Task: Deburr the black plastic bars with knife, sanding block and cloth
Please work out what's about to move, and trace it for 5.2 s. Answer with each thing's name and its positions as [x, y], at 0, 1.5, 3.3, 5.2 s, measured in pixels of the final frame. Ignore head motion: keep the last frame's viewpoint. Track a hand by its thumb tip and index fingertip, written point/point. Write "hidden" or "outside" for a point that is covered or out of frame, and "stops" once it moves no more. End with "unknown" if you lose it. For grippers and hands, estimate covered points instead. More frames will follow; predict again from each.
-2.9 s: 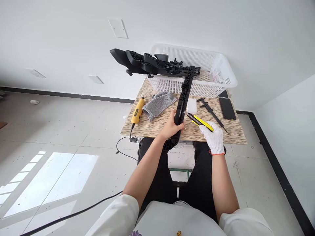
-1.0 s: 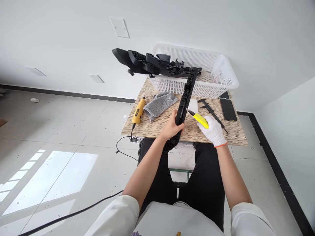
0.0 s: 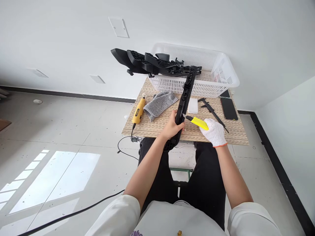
long black plastic bar: [184, 106] [184, 105] [188, 105] [185, 97]
yellow utility knife: [198, 123] [200, 122] [194, 111] [192, 110]
left hand: [187, 123]/[181, 115] [188, 122]/[182, 114] [186, 117]/[185, 117] [186, 126]/[186, 115]
right hand: [199, 126]/[204, 126] [202, 127]/[206, 128] [187, 115]/[188, 110] [185, 115]/[186, 120]

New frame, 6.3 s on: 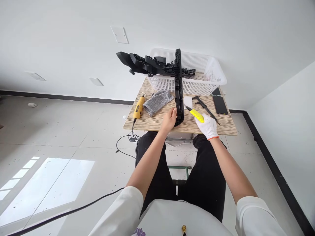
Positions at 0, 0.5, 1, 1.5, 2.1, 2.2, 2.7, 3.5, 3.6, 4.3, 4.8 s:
long black plastic bar: [179, 88] [180, 82] [183, 93] [185, 83] [190, 83] [190, 84] [188, 84] [187, 84] [187, 83] [183, 84] [184, 81]
yellow utility knife: [197, 115] [194, 116] [194, 118] [194, 114] [201, 121] [200, 121] [199, 121] [202, 118] [208, 113] [202, 106] [204, 106]
left hand: [176, 108]/[179, 112] [180, 111]/[175, 104] [180, 117]/[184, 110] [188, 125]/[188, 111] [186, 120]/[185, 113] [186, 122]/[185, 114] [186, 121]/[184, 113] [186, 120]/[183, 112] [185, 119]/[182, 112] [183, 116]/[179, 111] [184, 115]/[180, 110]
right hand: [195, 120]/[199, 121] [195, 120]/[199, 122] [195, 122]/[199, 123] [191, 117]/[195, 120] [201, 124]/[205, 123] [201, 125]/[205, 122] [200, 125]/[204, 123] [201, 121]/[205, 122] [203, 117]/[207, 119] [204, 108]/[205, 101] [186, 109]/[187, 104]

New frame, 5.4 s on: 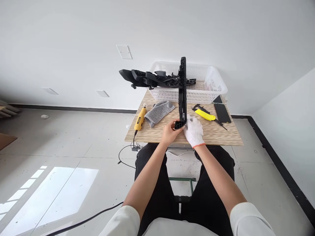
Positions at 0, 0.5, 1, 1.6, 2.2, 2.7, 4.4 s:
white sanding block: [189, 121] [179, 128] [197, 117] [193, 119] [186, 133] [190, 124] [183, 123]
right hand: [185, 124]/[187, 119] [182, 133]/[180, 123] [189, 126]/[193, 115] [191, 128]/[192, 116] [186, 136]/[184, 123] [193, 115]/[190, 119] [189, 116]/[191, 117]

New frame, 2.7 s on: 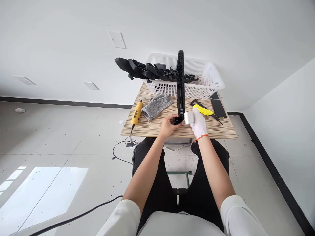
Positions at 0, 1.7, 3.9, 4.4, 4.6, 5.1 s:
long black plastic bar: [181, 88] [180, 89] [179, 90] [198, 103] [204, 100] [201, 79]
white sanding block: [190, 117] [183, 116] [180, 125] [204, 109] [209, 106] [212, 83]
left hand: [183, 125]/[180, 117] [183, 125]/[180, 117] [183, 126]/[179, 118] [193, 136]/[191, 129] [185, 128]/[185, 115] [178, 89]/[178, 91]
right hand: [192, 109]/[189, 113] [188, 110]/[189, 112] [184, 121]/[184, 113] [188, 116]/[189, 116] [191, 114]/[192, 114] [192, 93]/[193, 95]

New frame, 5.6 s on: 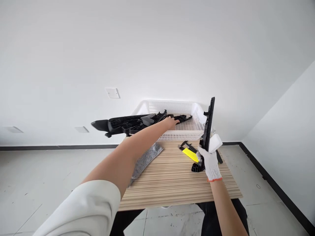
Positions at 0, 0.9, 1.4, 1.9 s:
bunch of black plastic bars: [139, 123] [129, 118] [125, 122] [126, 122]
left hand: [173, 131]/[178, 124] [162, 130]/[168, 123] [164, 133]/[165, 131] [176, 129]/[172, 124]

